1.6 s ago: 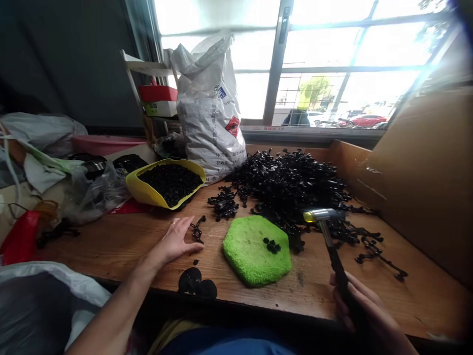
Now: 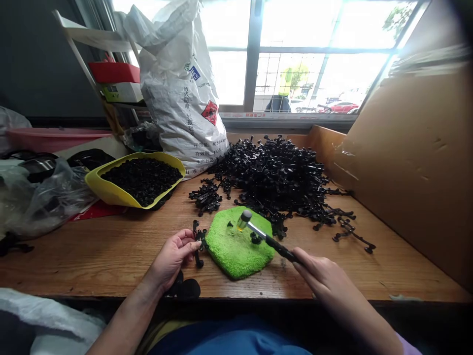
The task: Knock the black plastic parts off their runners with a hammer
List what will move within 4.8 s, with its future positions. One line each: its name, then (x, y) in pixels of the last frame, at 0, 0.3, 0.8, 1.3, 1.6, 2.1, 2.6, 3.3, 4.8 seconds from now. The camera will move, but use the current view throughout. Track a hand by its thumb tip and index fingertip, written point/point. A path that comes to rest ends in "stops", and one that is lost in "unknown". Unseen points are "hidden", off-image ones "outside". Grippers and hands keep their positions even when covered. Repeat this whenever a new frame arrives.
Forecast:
small hammer with yellow tip: (271, 242) (304, 256) (272, 249) (273, 250) (278, 262) (284, 250) (289, 250) (281, 239) (293, 234)
black plastic runner: (198, 243) (198, 243) (196, 242) (197, 244) (197, 242) (224, 239) (236, 232) (234, 235) (239, 235)
left hand: (202, 242)/(198, 237) (201, 241)/(197, 237) (200, 242)/(196, 236) (201, 242)/(197, 238) (201, 242)/(198, 237) (230, 237)/(223, 232) (242, 231)/(233, 227) (238, 231)/(232, 229) (244, 233)/(240, 230)
right hand: (293, 262)/(291, 268) (330, 287)/(322, 280) (296, 274)/(291, 276) (297, 277)/(296, 283) (306, 287)/(301, 291) (308, 281)/(297, 279) (313, 281)/(300, 273) (304, 271)/(299, 268) (312, 265)/(305, 265)

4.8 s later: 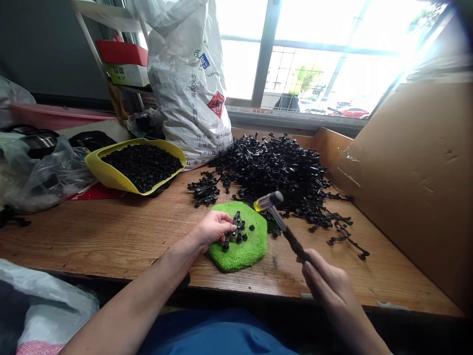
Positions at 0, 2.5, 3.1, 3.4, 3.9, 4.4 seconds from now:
small hammer with yellow tip: (288, 233) (301, 234) (292, 245) (295, 244) (292, 246) (289, 248)
black plastic runner: hidden (179, 199) (226, 238) (239, 231) stops
left hand: (239, 228)/(235, 224) (189, 191)/(192, 191) (233, 227)/(230, 227) (243, 220)/(239, 220) stops
right hand: (304, 264)/(297, 265) (311, 263)/(299, 262) (310, 274)/(302, 273) (315, 274)/(301, 269) (313, 276)/(304, 279) (313, 280)/(302, 274)

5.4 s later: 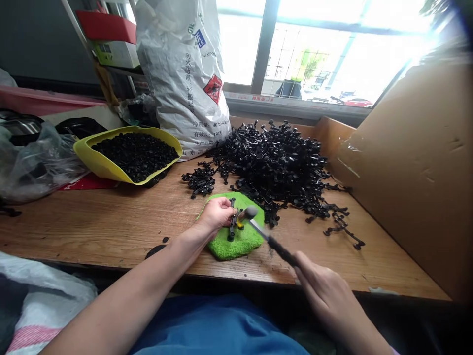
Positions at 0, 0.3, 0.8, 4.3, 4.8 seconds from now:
small hammer with yellow tip: (271, 242) (303, 231) (293, 236) hidden hidden
left hand: (242, 210)/(234, 209) (244, 209)/(239, 210) (250, 212)/(244, 211) (140, 153)/(126, 148) (112, 158)/(91, 153)
right hand: (297, 267)/(295, 274) (319, 265)/(310, 276) (315, 267)/(301, 267) unknown

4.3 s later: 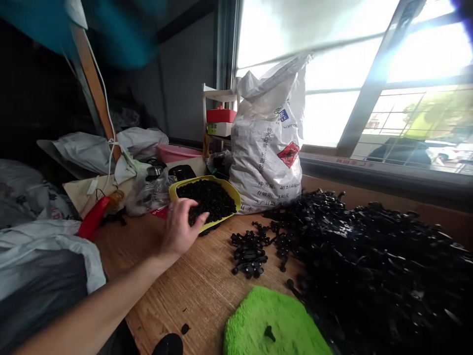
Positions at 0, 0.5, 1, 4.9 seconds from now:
left hand: (205, 209)/(196, 201) (187, 201)/(177, 193) (183, 198)/(175, 184) outside

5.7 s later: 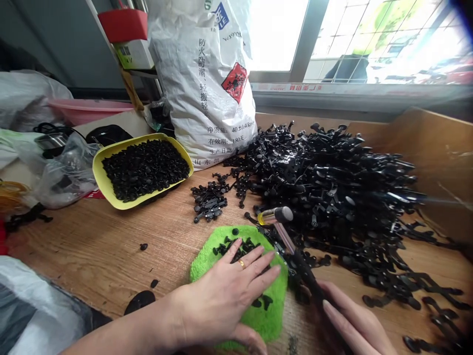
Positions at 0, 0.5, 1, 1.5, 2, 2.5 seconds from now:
handful of small black plastic parts: (245, 264) (248, 277) (251, 275) (251, 277) (246, 274) (246, 274)
left hand: (273, 350)/(285, 272) outside/(285, 269) outside/(261, 267) outside/(256, 255) (205, 297)/(215, 268) (207, 304)/(223, 288)

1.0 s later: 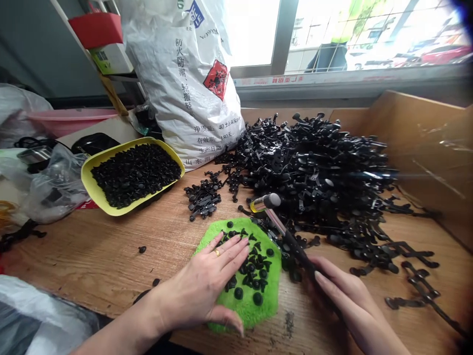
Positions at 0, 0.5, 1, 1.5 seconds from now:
left hand: (244, 334)/(255, 253) (239, 348)/(250, 243) (206, 287)/(212, 260) (207, 293)/(221, 277)
right hand: (318, 274)/(304, 260) (324, 280)/(313, 260) (323, 285)/(311, 264) (323, 285)/(309, 262)

